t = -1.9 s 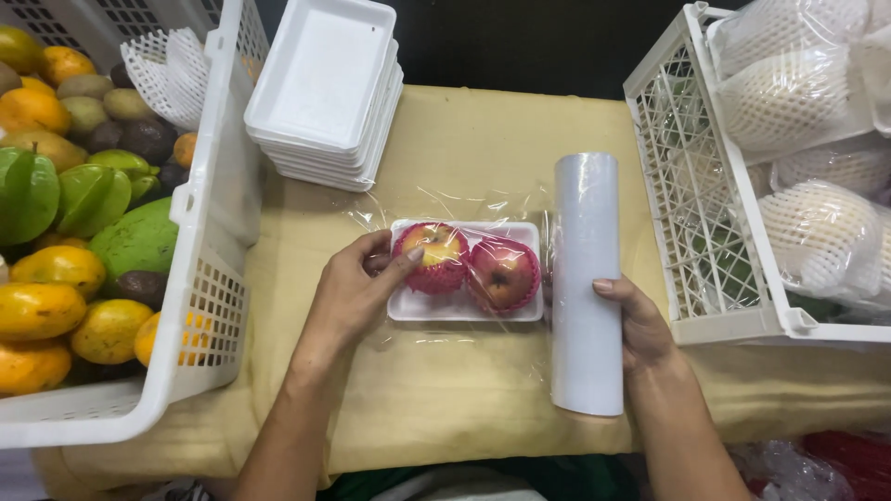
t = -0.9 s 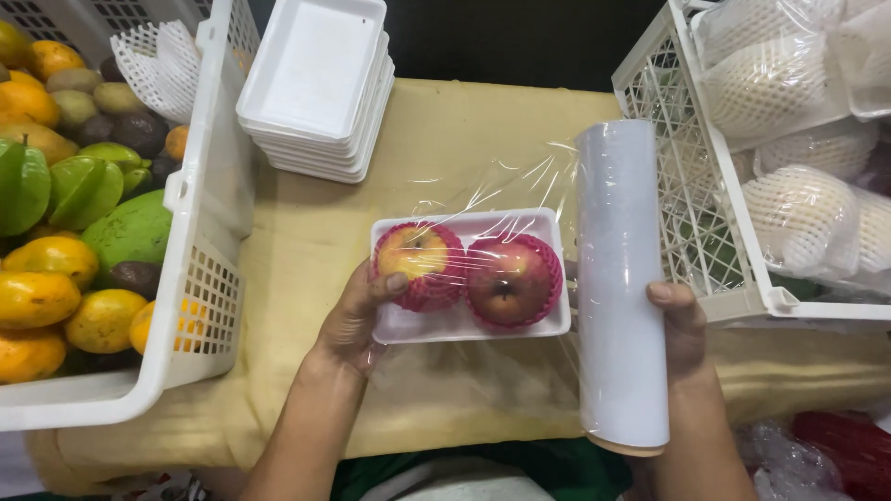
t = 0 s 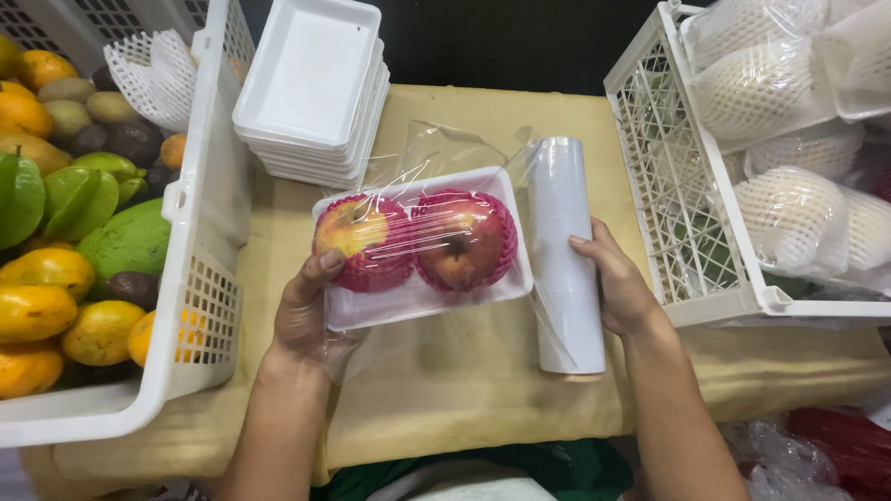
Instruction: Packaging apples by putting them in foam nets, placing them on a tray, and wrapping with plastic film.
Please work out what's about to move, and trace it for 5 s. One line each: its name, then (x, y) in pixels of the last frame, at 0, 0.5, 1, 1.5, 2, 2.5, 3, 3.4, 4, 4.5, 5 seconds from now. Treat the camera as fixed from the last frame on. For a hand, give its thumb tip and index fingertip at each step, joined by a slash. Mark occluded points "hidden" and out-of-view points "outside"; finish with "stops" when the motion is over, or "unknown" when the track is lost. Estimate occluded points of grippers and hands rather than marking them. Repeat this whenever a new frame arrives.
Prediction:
white foam tray with two netted apples: (422, 248) (419, 222) (476, 217) (521, 227) (534, 232) (540, 226) (566, 212) (659, 207) (578, 261) (535, 279) (533, 272)
roll of plastic film: (565, 257) (578, 254) (531, 336) (531, 336) (531, 336) (531, 336) (502, 325) (442, 284) (365, 272) (366, 281) (388, 291)
left hand: (351, 245)/(368, 201) (344, 224)/(359, 173) (390, 221)/(414, 174) (411, 177)/(480, 177) (417, 179)/(480, 175) (411, 178)/(486, 179) (463, 271)/(471, 246) (428, 239)/(465, 252) (354, 226)/(393, 239) (359, 230)/(385, 241) (384, 219)/(396, 225)
right hand: (571, 236)/(567, 212) (568, 219)/(601, 193) (644, 214)/(561, 203) (642, 194)/(542, 194) (650, 205)/(564, 190) (656, 215)/(578, 186) (697, 215)/(605, 183) (747, 225)/(687, 186) (647, 252)/(609, 236) (611, 276)/(587, 259) (501, 222)/(492, 191)

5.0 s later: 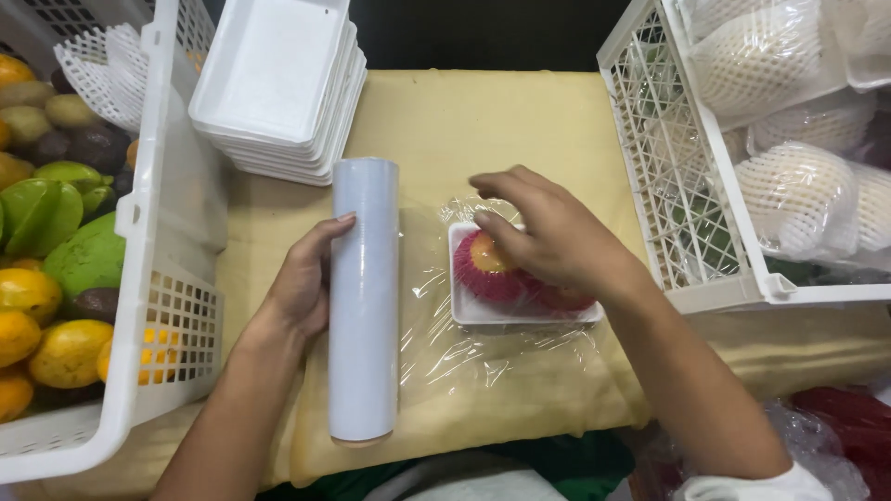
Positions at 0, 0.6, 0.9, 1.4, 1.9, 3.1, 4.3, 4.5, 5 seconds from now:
white foam tray with two netted apples: (523, 276) (523, 276) (523, 276) (523, 276) (523, 276) (523, 276) (523, 276) (523, 276) (471, 266)
roll of plastic film: (363, 299) (381, 301) (380, 297) (383, 300) (374, 299) (119, 498) (628, 228) (639, 235) (639, 235)
left hand: (360, 219)/(376, 224) (401, 213)/(401, 196) (403, 210)/(395, 190) (409, 213)/(412, 181) (389, 208)/(387, 187) outside (363, 243)/(346, 209) (340, 298)/(305, 270) (438, 414)/(464, 367)
right hand: (483, 218)/(472, 185) (422, 202)/(419, 205) (429, 202)/(424, 201) (438, 190)/(428, 182) (422, 243)/(419, 212) (352, 323)/(331, 262) (611, 279)/(673, 249) (605, 291)/(640, 264) (553, 262)/(548, 273)

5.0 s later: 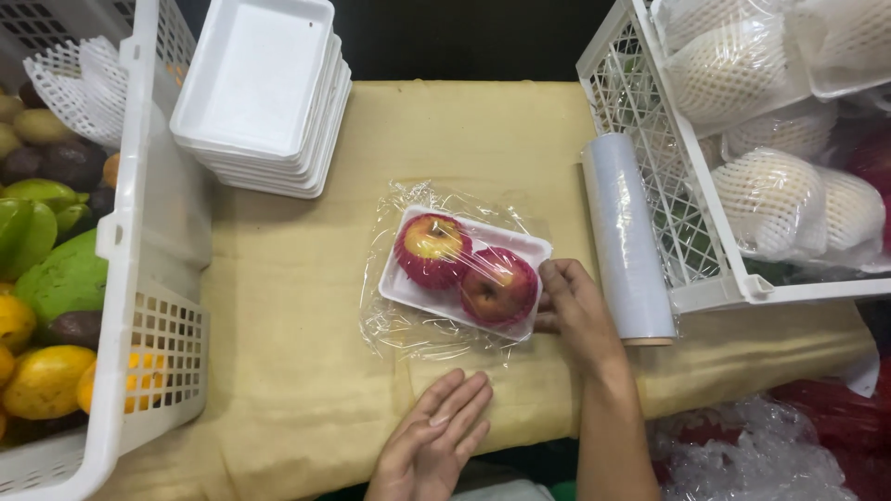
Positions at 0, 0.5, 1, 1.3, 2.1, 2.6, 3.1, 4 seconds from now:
white foam tray with two netted apples: (465, 273) (458, 286) (433, 273) (420, 251) (411, 255) (414, 253) (414, 261) (418, 254)
left hand: (438, 423)/(461, 374) (485, 468)/(494, 399) (432, 384)/(435, 306) (392, 363)/(407, 281) (387, 362)/(414, 284) (384, 352)/(413, 298) (394, 367)/(419, 297) (383, 341)/(409, 277)
right hand: (546, 266)/(541, 277) (540, 284)/(512, 260) (507, 353)/(508, 299) (580, 297)/(576, 272) (518, 251)/(511, 233) (516, 226)/(499, 254) (513, 211)/(497, 244) (435, 273)/(470, 214)

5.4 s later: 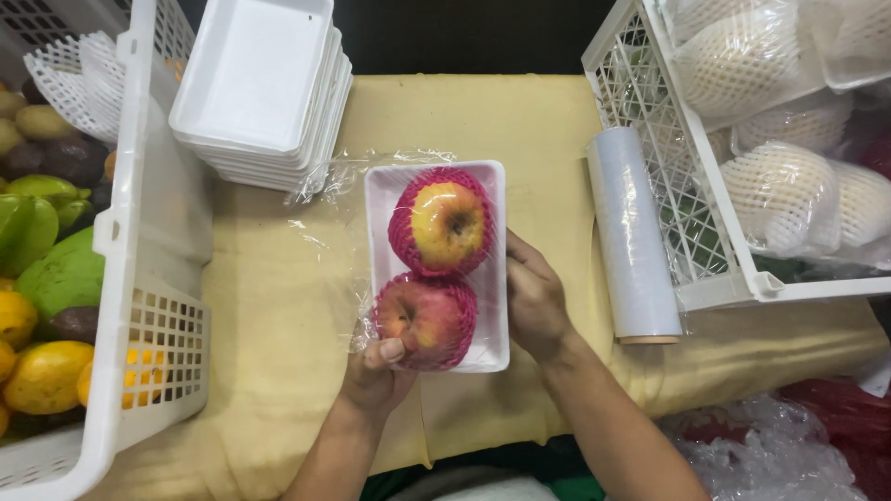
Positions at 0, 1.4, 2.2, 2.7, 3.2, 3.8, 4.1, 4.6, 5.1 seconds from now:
white foam tray with two netted apples: (437, 266) (394, 173) (414, 174) (412, 180) (407, 186) (413, 195) (411, 191) (424, 205) (429, 207)
left hand: (402, 345)/(422, 291) (419, 200)/(402, 158) (430, 203)/(413, 164) (424, 201)/(414, 151) (427, 211)/(422, 165) (426, 219)/(422, 183) (422, 205)/(420, 171) (435, 214)/(432, 180) (422, 210)/(425, 179)
right hand: (487, 251)/(465, 221) (517, 231)/(536, 198) (464, 219)/(474, 200) (489, 192)/(499, 190) (489, 156)/(516, 99) (521, 124)/(513, 116) (487, 135)/(487, 156) (495, 124)/(491, 151) (485, 119)/(470, 149)

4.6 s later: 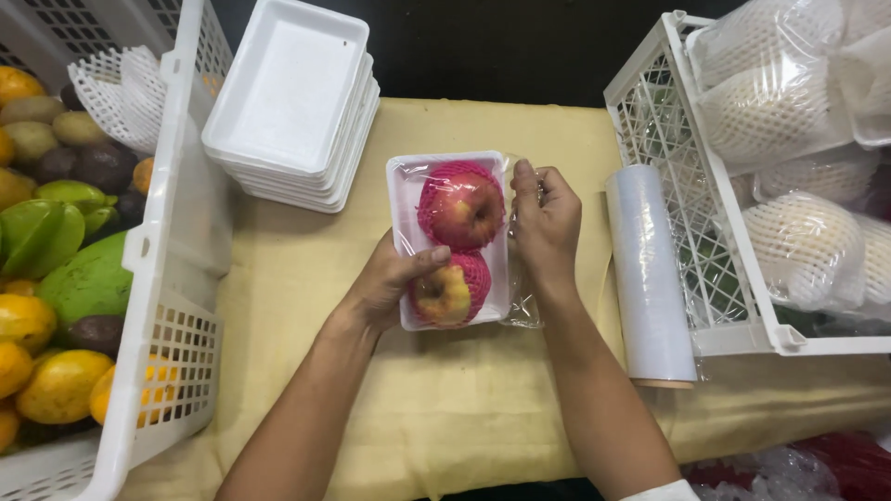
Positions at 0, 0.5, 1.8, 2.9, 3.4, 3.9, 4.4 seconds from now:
white foam tray with two netted apples: (450, 241) (454, 242) (365, 188) (378, 195) (357, 198) (445, 190) (448, 229)
left hand: (461, 252)/(458, 216) (448, 248)/(451, 214) (373, 198)/(333, 153) (362, 204)/(346, 156) (327, 199)/(313, 175) (323, 219)/(373, 177) (359, 191)/(397, 184)
right hand: (523, 164)/(516, 188) (515, 159)/(497, 187) (480, 207)/(482, 214) (471, 203)/(466, 217) (447, 254)/(436, 210) (533, 163)/(479, 176) (526, 170)/(489, 192)

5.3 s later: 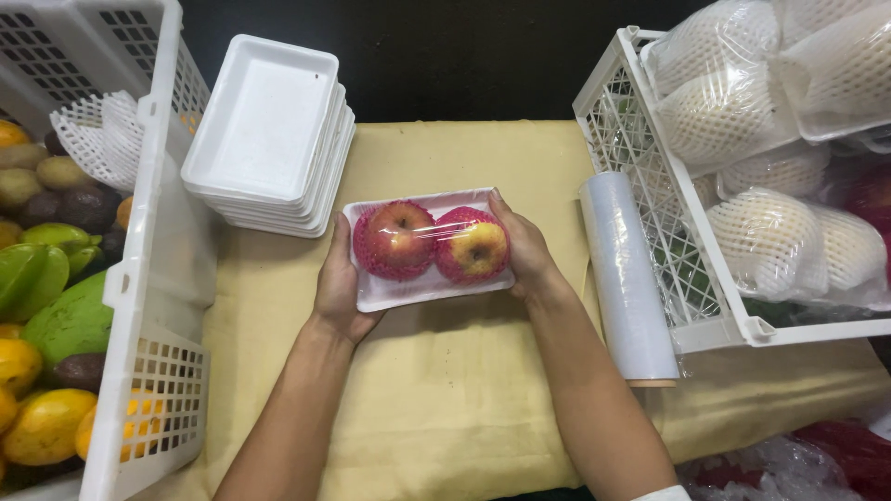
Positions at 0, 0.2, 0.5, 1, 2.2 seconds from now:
white foam tray with two netted apples: (429, 248) (427, 245) (414, 230) (430, 229) outside
left hand: (342, 209)/(400, 204) (339, 208)/(394, 199) (320, 210)/(377, 194) (340, 214)/(390, 192) (623, 322)/(612, 268)
right hand: (490, 192)/(467, 215) (494, 189)/(463, 201) (491, 198)/(465, 187) (498, 189)/(482, 187) outside

